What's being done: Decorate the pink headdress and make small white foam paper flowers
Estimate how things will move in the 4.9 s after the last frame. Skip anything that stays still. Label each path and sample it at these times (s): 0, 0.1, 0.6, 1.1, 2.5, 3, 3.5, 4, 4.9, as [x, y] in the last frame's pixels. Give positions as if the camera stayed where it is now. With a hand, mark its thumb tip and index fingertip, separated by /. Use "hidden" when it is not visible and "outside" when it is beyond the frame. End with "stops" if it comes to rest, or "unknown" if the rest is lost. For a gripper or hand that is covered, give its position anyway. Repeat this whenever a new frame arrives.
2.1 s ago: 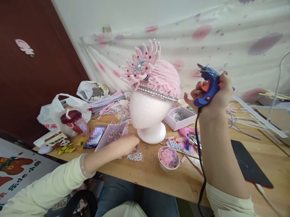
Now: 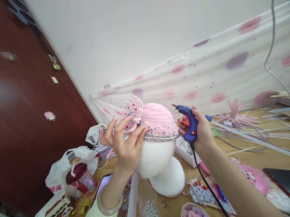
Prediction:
blue hot glue gun: [191, 119] [191, 119] [190, 119] [190, 119] [217, 129] [203, 139] [197, 140] [203, 141] [199, 143]
left hand: [143, 127]/[144, 127] [144, 128]/[145, 126] [143, 132]/[144, 127] [144, 133]/[144, 126] [132, 169]/[126, 182] [112, 139]/[110, 138] [116, 144]/[114, 146] [123, 148]/[123, 142] [121, 153]/[124, 152]
right hand: [191, 109]/[186, 113] [191, 109]/[186, 113] [190, 110]/[186, 112] [189, 111]/[185, 113] [197, 131]/[203, 131] [185, 139]/[183, 137] [185, 145]/[178, 134] [184, 146]/[190, 147] [178, 146]/[193, 151]

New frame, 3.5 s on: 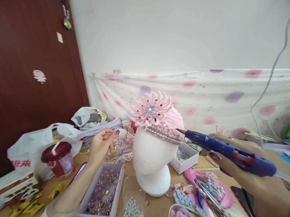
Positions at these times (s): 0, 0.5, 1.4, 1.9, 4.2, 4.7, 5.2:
blue hot glue gun: [222, 151] [223, 153] [220, 154] [241, 145] [230, 131] [227, 132] [218, 132]
left hand: [120, 133]/[115, 135] [124, 139]/[123, 133] [123, 144]/[123, 143] [126, 158]/[125, 150] unknown
right hand: [208, 152]/[199, 141] [204, 153]/[205, 156] [199, 152]/[208, 160] [252, 137]/[227, 148] [235, 120]/[225, 129] [233, 120]/[221, 129] [224, 121]/[214, 130]

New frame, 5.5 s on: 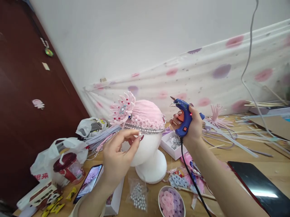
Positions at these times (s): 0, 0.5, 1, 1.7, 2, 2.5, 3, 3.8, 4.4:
blue hot glue gun: [185, 115] [182, 116] [179, 118] [178, 117] [179, 117] [178, 118] [177, 118] [177, 118] [178, 124]
small white pearl bead: [140, 133] [147, 127] [146, 126] hidden hidden hidden [146, 124] [143, 125] hidden
left hand: [136, 137]/[139, 131] [142, 128]/[145, 126] [142, 126]/[146, 123] [143, 128]/[146, 120] [139, 134]/[147, 125] [137, 132]/[147, 123] [139, 132]/[146, 124] [144, 150]/[115, 136] [136, 146]/[116, 131]
right hand: [189, 105]/[182, 114] [184, 106]/[179, 114] [180, 107]/[175, 115] [180, 107]/[175, 115] [180, 108]/[175, 115] [179, 107]/[175, 115] [178, 109]/[173, 115] [179, 109]/[174, 115] [164, 129]/[170, 134]

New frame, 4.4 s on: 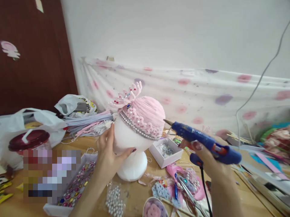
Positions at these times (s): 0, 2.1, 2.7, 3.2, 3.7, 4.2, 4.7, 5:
blue hot glue gun: [202, 142] [190, 131] [189, 131] [188, 131] [186, 132] [184, 131] stops
right hand: [183, 142]/[185, 148] [197, 121]/[186, 132] [195, 122]/[185, 131] [193, 122]/[185, 130] [190, 123]/[182, 130] [189, 122]/[181, 127] stops

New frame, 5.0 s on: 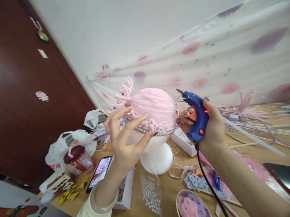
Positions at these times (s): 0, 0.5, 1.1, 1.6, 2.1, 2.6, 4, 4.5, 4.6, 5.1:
blue hot glue gun: [199, 113] [200, 113] [200, 113] [199, 112] [222, 109] [218, 139] [210, 107] [204, 109] [205, 108] [207, 111]
foam mannequin head with pink headdress: [153, 127] [153, 127] [153, 127] [153, 127] [153, 127] [150, 127] [146, 123] [148, 126] stops
left hand: [150, 126]/[146, 117] [147, 122]/[148, 115] [150, 121]/[150, 108] [147, 121]/[147, 105] [140, 134]/[130, 116] [157, 143]/[123, 127] [142, 148]/[119, 129] [145, 184]/[152, 189] unknown
right hand: [202, 98]/[194, 106] [202, 99]/[195, 107] [201, 100]/[196, 106] [202, 99]/[195, 107] [225, 104]/[209, 118] [194, 145]/[213, 151] [211, 98]/[202, 106] [207, 98]/[199, 110] [207, 98]/[199, 110] [207, 96]/[200, 108]

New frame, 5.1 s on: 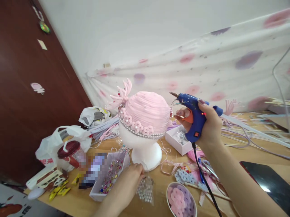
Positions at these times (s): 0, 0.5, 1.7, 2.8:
small white pearl bead: hidden [147, 142] [150, 131] [152, 129]
left hand: [140, 174]/[144, 178] [142, 141]/[143, 141] [146, 131]/[144, 112] [147, 128]/[147, 111]
right hand: [198, 100]/[192, 109] [196, 102]/[190, 110] [192, 102]/[187, 110] [192, 103]/[188, 110]

